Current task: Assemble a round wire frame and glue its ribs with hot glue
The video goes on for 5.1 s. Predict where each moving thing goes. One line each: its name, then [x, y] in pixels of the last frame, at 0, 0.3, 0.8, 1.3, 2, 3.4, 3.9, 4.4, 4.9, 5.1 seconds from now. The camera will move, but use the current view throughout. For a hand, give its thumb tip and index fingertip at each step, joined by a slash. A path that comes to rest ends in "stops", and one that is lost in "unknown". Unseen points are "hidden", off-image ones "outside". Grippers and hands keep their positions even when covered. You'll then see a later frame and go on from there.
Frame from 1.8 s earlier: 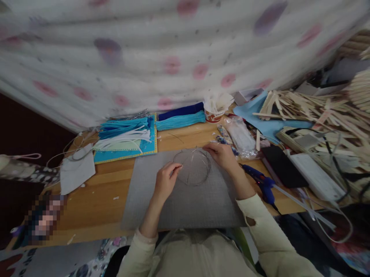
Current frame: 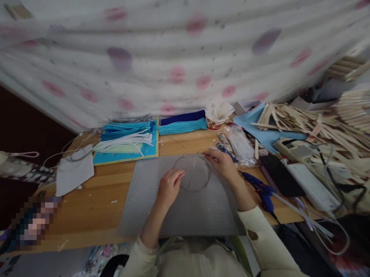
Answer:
left hand: [182, 173]/[186, 175] [183, 172]/[188, 165] [185, 165]/[199, 158] [188, 166]/[199, 158] [184, 171]/[189, 163] [178, 178]/[186, 166] [179, 178]/[174, 163] [179, 177]/[170, 162] [178, 176]/[173, 163] [178, 176]/[173, 163]

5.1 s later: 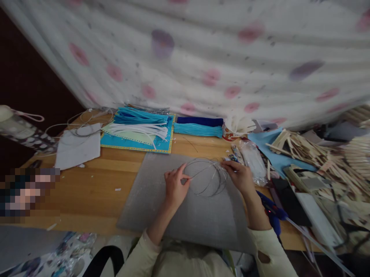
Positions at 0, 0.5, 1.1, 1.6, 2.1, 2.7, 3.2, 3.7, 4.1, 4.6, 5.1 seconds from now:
left hand: [189, 179]/[188, 164] [190, 180]/[188, 166] [190, 181]/[190, 169] [191, 181]/[190, 170] [191, 181]/[190, 169] [191, 180]/[190, 170] [190, 180]/[189, 171] [192, 181]/[192, 171] [217, 171]/[214, 162] [219, 169]/[217, 163] [220, 171]/[217, 159]

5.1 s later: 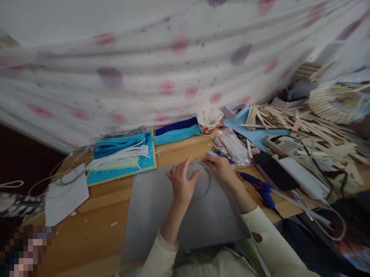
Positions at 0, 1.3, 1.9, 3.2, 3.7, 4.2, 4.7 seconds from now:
left hand: [199, 169]/[193, 158] [187, 191]/[189, 191] [178, 183]/[182, 183] [179, 185]/[187, 175] stops

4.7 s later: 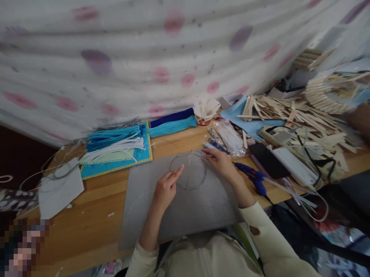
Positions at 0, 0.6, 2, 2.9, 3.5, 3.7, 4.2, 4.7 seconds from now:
left hand: [173, 177]/[183, 164] [173, 177]/[183, 164] [173, 179]/[183, 167] [173, 178]/[183, 166] [174, 176]/[181, 161] [175, 176]/[183, 157] [175, 177]/[186, 154] [174, 176]/[189, 153]

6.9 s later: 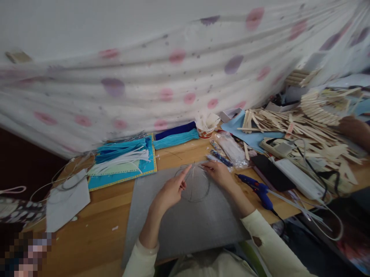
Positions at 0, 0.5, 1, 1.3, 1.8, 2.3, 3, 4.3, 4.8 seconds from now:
left hand: [179, 190]/[190, 167] [179, 190]/[190, 167] [178, 190]/[189, 167] [178, 190]/[190, 167] [179, 190]/[190, 167] [179, 190]/[190, 167] [180, 191]/[189, 168] [180, 192]/[182, 192] [180, 191]/[181, 190]
right hand: [205, 168]/[200, 166] [211, 160]/[207, 157] [206, 166]/[201, 166] [206, 167]/[201, 167] [208, 166]/[202, 165] [205, 169]/[190, 166] [205, 171]/[191, 168] stops

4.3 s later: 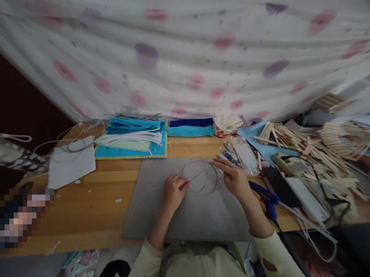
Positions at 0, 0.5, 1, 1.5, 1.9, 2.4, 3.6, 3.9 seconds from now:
round wire frame with ribs: [202, 176] [201, 176] [202, 175] [202, 176] [202, 176] [202, 177] [208, 176] [209, 177]
left hand: [188, 183]/[190, 183] [188, 182]/[190, 182] [188, 181]/[189, 181] [188, 181]/[190, 181] [186, 180]/[188, 176] [187, 180]/[189, 180] [206, 170]/[212, 161] [205, 170]/[211, 161]
right hand: [225, 171]/[209, 162] [224, 169]/[209, 161] [226, 170]/[210, 162] [225, 170]/[210, 162] [224, 169]/[209, 162] [225, 170]/[209, 162] [217, 166]/[212, 159] [216, 166]/[212, 158]

